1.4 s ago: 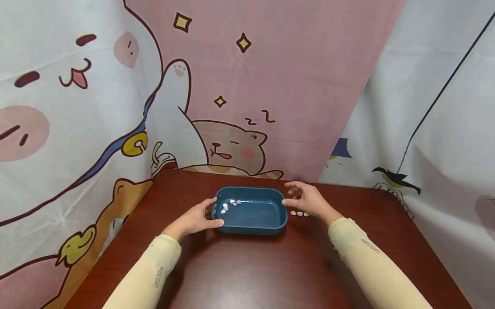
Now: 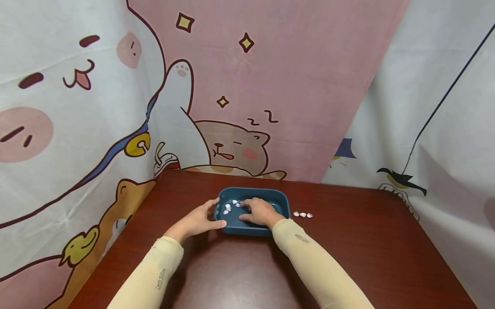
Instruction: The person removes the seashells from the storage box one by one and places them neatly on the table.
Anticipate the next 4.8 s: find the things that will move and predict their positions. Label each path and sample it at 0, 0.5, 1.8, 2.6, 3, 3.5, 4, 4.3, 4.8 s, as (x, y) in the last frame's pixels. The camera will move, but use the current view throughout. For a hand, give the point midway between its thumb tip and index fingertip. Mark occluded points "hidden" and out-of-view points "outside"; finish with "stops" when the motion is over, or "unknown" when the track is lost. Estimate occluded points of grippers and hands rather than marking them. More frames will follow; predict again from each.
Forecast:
small purple seashell: (242, 203) hidden hidden hidden (274, 189) (325, 215) (314, 216) stops
right hand: (245, 213) (248, 214) (247, 214) (248, 216) (280, 193) (332, 216) (319, 215) (320, 198) (244, 207)

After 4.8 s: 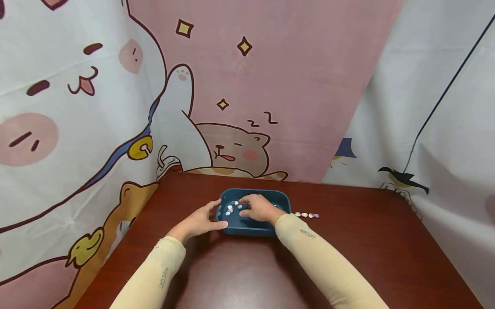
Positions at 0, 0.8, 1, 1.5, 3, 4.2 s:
purple and white seashell: (240, 206) (240, 206) (240, 209) (237, 213) (304, 196) (318, 216)
right hand: (245, 208) (244, 210) (244, 213) (240, 217) (309, 197) (323, 214)

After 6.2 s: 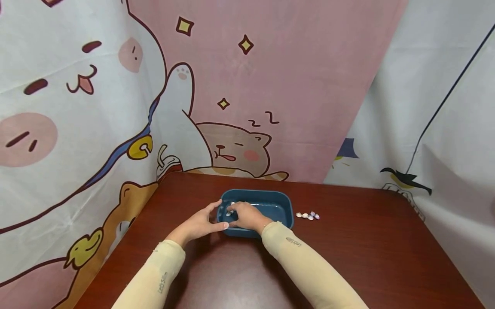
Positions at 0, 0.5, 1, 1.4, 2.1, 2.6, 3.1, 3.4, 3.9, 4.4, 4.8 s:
pale lilac seashell: (231, 211) (232, 214) (234, 214) (235, 216) (266, 196) (315, 205) (323, 215) (323, 216) hidden hidden hidden
right hand: (233, 219) (237, 219) (239, 219) (239, 218) (271, 199) (320, 205) (328, 216) (327, 218) (318, 214) (321, 217) (324, 219)

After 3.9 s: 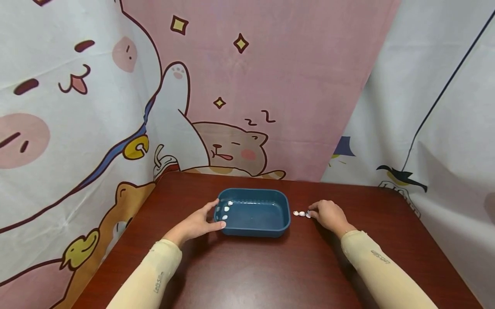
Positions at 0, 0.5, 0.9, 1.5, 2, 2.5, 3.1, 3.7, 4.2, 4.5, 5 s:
small white seashell: (224, 217) (224, 217) (224, 217) (224, 217) (224, 217) (224, 217) (224, 217) (224, 217) (224, 217) (233, 217) (247, 217)
right hand: (315, 213) (318, 215) (321, 217) (317, 212) (319, 220) (315, 220) (335, 217) (320, 210) (227, 217) (228, 221) (251, 220)

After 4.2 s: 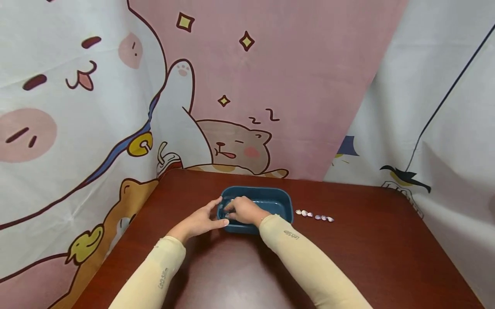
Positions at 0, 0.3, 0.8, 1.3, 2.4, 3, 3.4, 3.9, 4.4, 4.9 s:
small white seashell: (227, 215) (236, 215) (251, 215) (253, 218) (337, 220) stops
small white seashell: (229, 206) (229, 206) (229, 206) (229, 206) (229, 206) (229, 206) (229, 206) (229, 211) (244, 213) (247, 216)
right hand: (230, 215) (231, 219) (254, 218) (257, 221) (343, 218) (331, 205) (246, 204) (232, 214) (246, 214) (250, 218)

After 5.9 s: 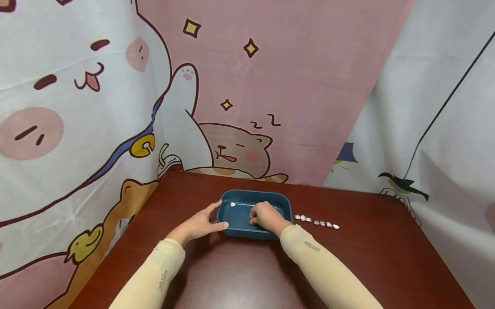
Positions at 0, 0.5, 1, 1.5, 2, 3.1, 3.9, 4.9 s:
small white seashell: (251, 221) (253, 220) (261, 218) (259, 218) (289, 202) (343, 227) (344, 227) hidden
small white seashell: (233, 204) (233, 204) (233, 204) (233, 204) (233, 204) (233, 204) (232, 204) (292, 199)
right hand: (255, 223) (257, 222) (265, 218) (263, 218) (293, 202) (347, 224) (236, 208) (297, 202)

